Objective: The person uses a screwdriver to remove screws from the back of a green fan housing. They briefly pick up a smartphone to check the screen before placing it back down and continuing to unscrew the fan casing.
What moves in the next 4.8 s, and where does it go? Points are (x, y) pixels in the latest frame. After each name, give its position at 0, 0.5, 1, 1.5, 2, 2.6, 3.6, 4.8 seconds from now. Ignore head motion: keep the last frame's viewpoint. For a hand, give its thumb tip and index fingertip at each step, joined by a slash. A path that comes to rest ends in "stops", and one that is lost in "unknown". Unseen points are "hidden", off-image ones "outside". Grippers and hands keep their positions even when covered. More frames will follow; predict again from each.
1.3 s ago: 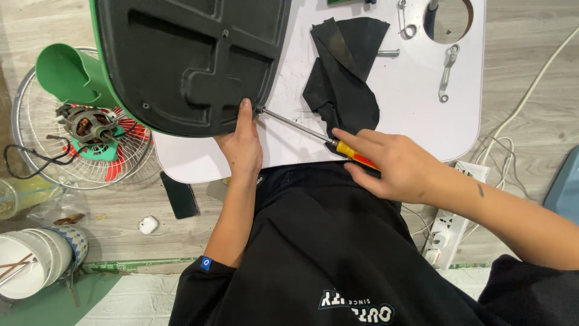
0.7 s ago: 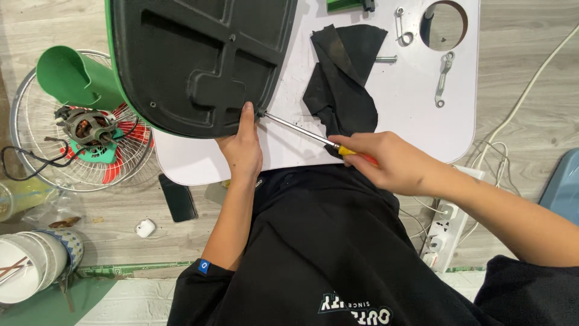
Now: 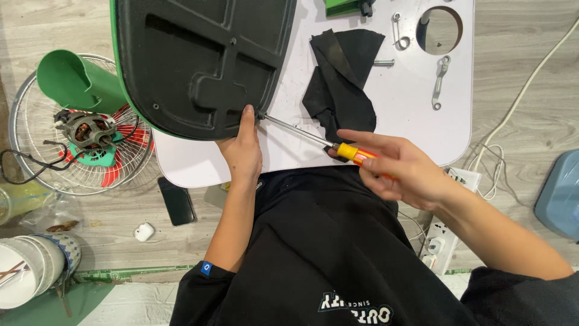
right hand: (362, 164)/(339, 135) (354, 166)/(342, 140) (348, 167)/(339, 134) (362, 166)/(351, 140) (355, 164)/(349, 144) (358, 167)/(345, 142) (365, 148)/(344, 129) (352, 149)/(328, 143)

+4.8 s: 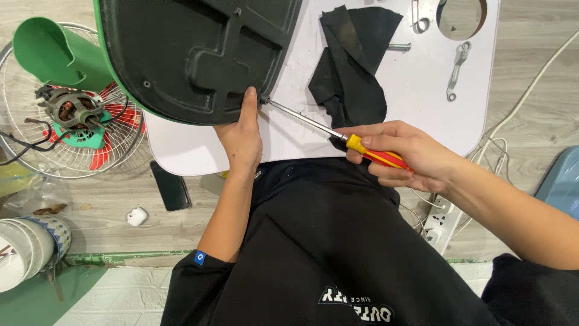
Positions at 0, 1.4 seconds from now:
left hand: (250, 91)/(226, 78) (177, 116)/(136, 84)

